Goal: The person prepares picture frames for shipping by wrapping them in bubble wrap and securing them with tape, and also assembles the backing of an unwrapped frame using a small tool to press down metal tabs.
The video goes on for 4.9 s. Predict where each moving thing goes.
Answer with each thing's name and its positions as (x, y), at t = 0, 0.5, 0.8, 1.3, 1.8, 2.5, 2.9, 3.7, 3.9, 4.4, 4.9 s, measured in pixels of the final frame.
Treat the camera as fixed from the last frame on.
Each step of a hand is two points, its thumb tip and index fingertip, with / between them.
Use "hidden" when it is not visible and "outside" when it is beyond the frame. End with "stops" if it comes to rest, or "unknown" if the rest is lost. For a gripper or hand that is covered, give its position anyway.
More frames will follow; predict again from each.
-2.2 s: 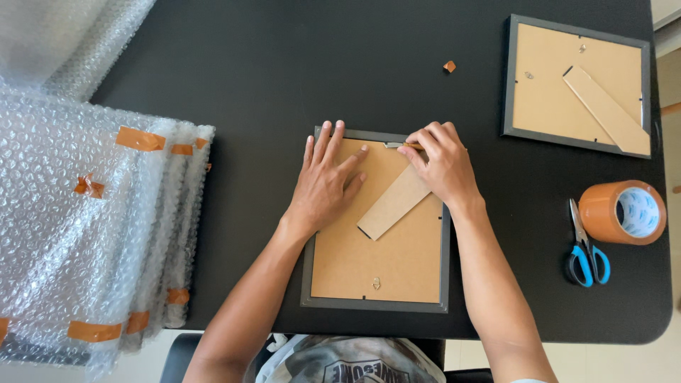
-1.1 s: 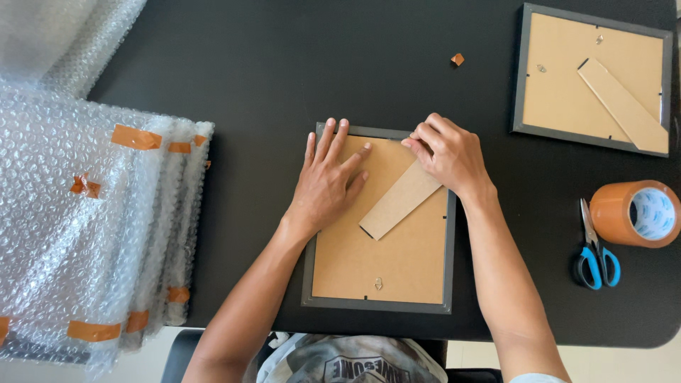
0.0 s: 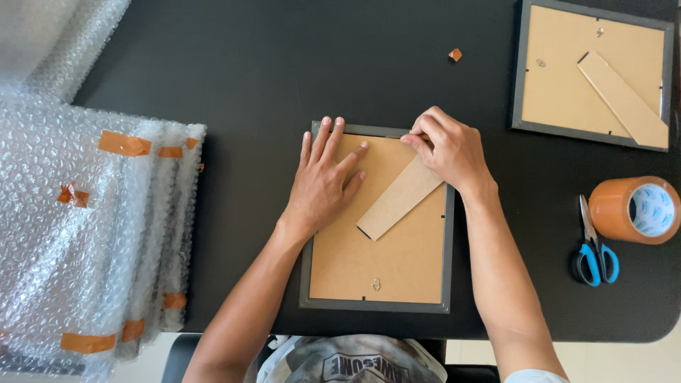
dark gray picture frame with brown backing: (378, 217) (378, 217) (378, 217) (378, 217) (378, 217) (378, 217) (378, 217) (375, 201) (388, 194) (389, 214) (387, 219)
small orange utility knife: (418, 138) (418, 140) (418, 137) (424, 137) (421, 138) (441, 137) (469, 186) (438, 145) (465, 161) (490, 240) (410, 157)
left hand: (362, 175)/(368, 148) (361, 174)/(368, 147) (362, 174)/(369, 147) (363, 174)/(369, 146) (364, 174)/(370, 147) (365, 173)/(370, 144) (363, 175)/(361, 143) (353, 294)/(354, 278) (334, 269)/(334, 255) (301, 208)/(310, 207) (360, 180)/(361, 154)
right hand: (404, 136)/(416, 139) (405, 138)/(417, 141) (404, 134)/(414, 138) (406, 136)/(418, 136) (401, 137)/(417, 136) (417, 140)/(435, 136) (446, 187)/(468, 180) (430, 148)/(440, 142) (457, 167)/(468, 159) (479, 243)/(485, 250) (407, 164)/(407, 153)

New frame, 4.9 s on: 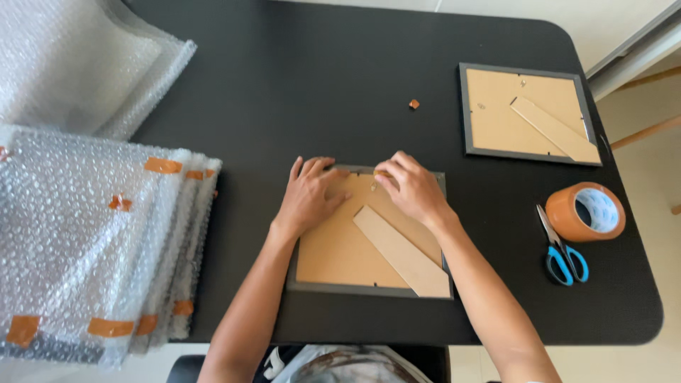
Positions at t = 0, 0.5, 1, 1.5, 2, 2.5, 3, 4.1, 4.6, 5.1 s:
small orange utility knife: (382, 174) (377, 181) (378, 181) (377, 180) (376, 179) (377, 175) (377, 176) (377, 175) (377, 174) (404, 160)
left hand: (345, 198)/(343, 177) (344, 198)/(343, 175) (346, 197)/(344, 177) (346, 199)/(346, 180) (346, 200)/(345, 174) (357, 184)/(353, 169) (351, 179)/(348, 169) (351, 184)/(350, 168) (358, 178)/(351, 168) (350, 228)/(345, 204)
right hand: (380, 180)/(379, 172) (376, 184)/(378, 180) (378, 184)/(374, 181) (376, 182)/(375, 178) (376, 179)/(376, 177) (373, 177)/(380, 173) (374, 177)/(376, 174) (373, 178)/(380, 177) (370, 175)/(378, 173) (388, 174)/(401, 158)

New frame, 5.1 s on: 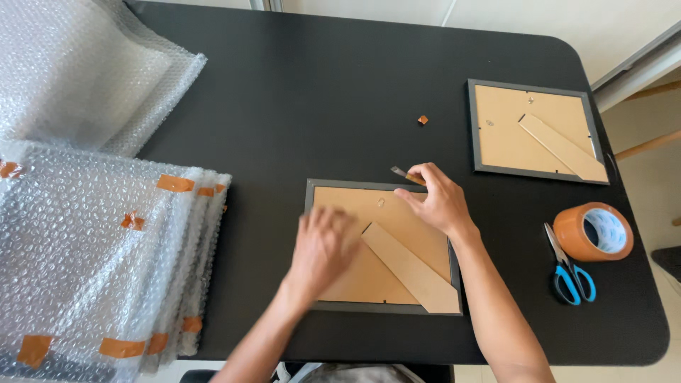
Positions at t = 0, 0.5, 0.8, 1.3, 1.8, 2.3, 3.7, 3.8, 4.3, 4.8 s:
dark gray picture frame with brown backing: (381, 245) (381, 248) (387, 249) (373, 263) stops
small orange utility knife: (413, 178) (440, 210) (460, 250) (437, 223) (403, 200) (405, 197) (398, 194) stops
left hand: (359, 245)/(354, 221) (352, 310)/(356, 292) (328, 277)/(330, 267) (342, 230)/(343, 221) (366, 214)/(365, 202) (366, 211)/(371, 202) (364, 214)/(372, 205) (363, 214)/(371, 204) (376, 199)/(374, 185) (378, 195)/(371, 187)
right hand: (397, 191)/(410, 175) (433, 215)/(435, 207) (454, 256)/(451, 243) (435, 228)/(429, 226) (400, 203)/(401, 197) (400, 202)/(400, 197) (396, 195)/(397, 191) (396, 193)/(397, 191) (392, 194)/(395, 185) (392, 191)/(401, 191)

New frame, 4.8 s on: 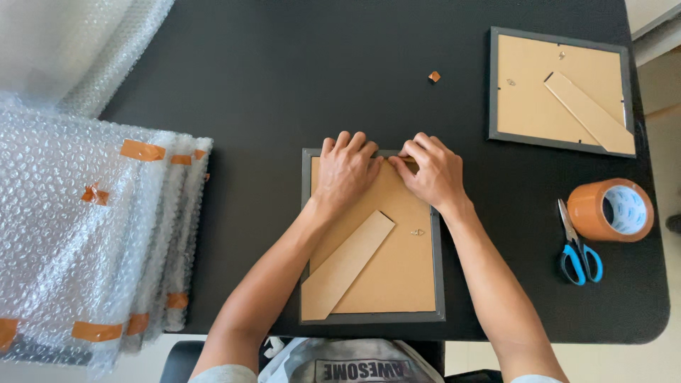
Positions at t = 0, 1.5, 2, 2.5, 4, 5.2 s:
dark gray picture frame with brown backing: (371, 234) (372, 234) (380, 218) (394, 201) (377, 225) (377, 225)
small orange utility knife: (405, 160) (418, 149) (446, 156) (489, 194) (405, 167) (400, 173)
left hand: (378, 162)/(372, 153) (400, 327)/(392, 286) (383, 310)/(369, 307) (336, 262)/(332, 250) (360, 196)/(363, 166) (362, 196)/(370, 167)
right hand: (395, 159)/(404, 159) (398, 159)/(409, 133) (435, 158)/(437, 150) (478, 195)/(483, 186) (403, 173)/(406, 166) (398, 175)/(403, 176)

